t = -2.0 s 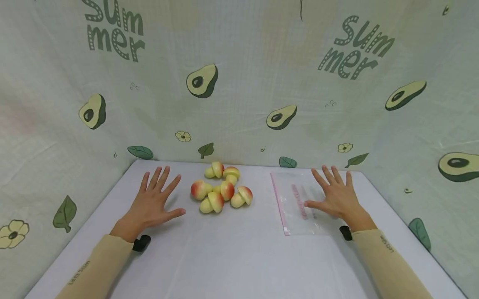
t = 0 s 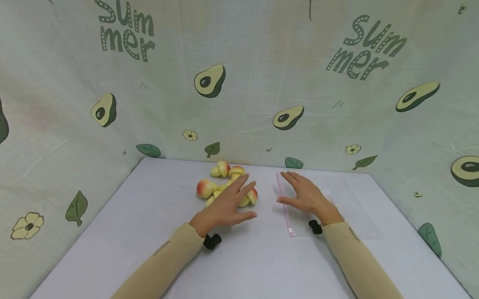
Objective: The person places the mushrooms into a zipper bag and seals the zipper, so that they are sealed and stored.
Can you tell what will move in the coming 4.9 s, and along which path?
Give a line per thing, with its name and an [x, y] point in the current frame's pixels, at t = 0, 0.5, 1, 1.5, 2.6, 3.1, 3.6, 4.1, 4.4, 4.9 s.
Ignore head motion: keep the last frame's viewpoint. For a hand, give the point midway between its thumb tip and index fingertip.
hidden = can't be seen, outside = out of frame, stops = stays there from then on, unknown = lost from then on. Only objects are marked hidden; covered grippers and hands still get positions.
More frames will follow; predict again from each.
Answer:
left hand: [256, 201] [270, 206] unknown
right hand: [282, 188] [285, 191] [289, 195] [290, 198] [290, 202] [290, 201] [293, 203] [295, 202] [302, 203] [298, 202]

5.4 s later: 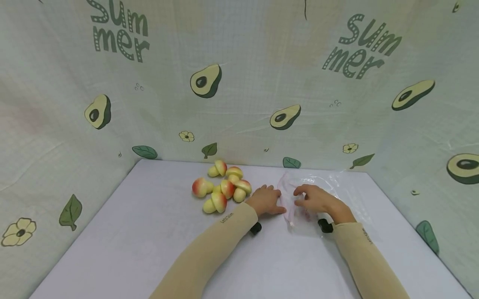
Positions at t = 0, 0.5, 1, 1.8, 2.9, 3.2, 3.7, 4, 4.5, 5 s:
right hand: [297, 201] [299, 196] [297, 196] [306, 192] [299, 191] [302, 190] [299, 192] stops

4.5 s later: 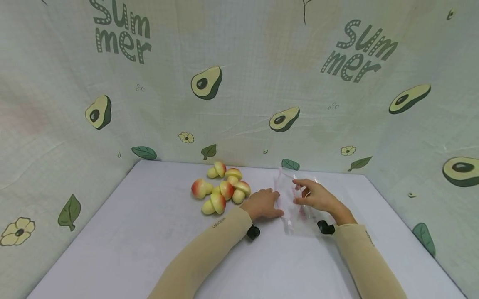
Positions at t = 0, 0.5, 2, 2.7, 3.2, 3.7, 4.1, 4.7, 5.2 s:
left hand: [283, 206] [284, 205] [284, 207] [287, 204] [278, 207] [258, 208] [242, 206] [228, 205] [222, 203]

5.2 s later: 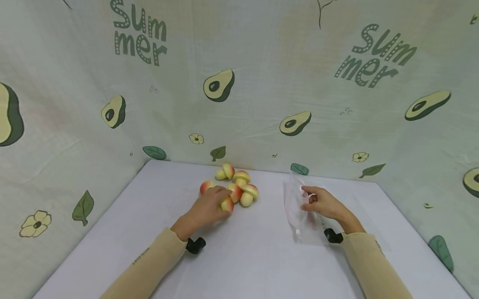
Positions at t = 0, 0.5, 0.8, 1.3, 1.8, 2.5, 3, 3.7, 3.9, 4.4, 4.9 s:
yellow toy mushroom with red cap: [222, 205] [222, 205] [222, 205] [222, 206] [224, 206] [228, 207] [232, 205] [261, 204] [271, 208] [280, 201] [284, 197]
left hand: [231, 205] [229, 208] [229, 208] [229, 209] [231, 208] [235, 208] [239, 208] [269, 207] [279, 210] [287, 202] [291, 197]

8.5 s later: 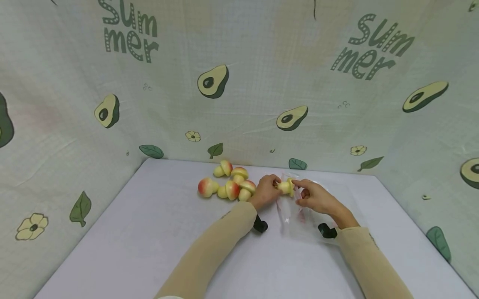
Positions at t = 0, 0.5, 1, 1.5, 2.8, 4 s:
left hand: [283, 189] [289, 191] [288, 192] [287, 196] [251, 192] [221, 186]

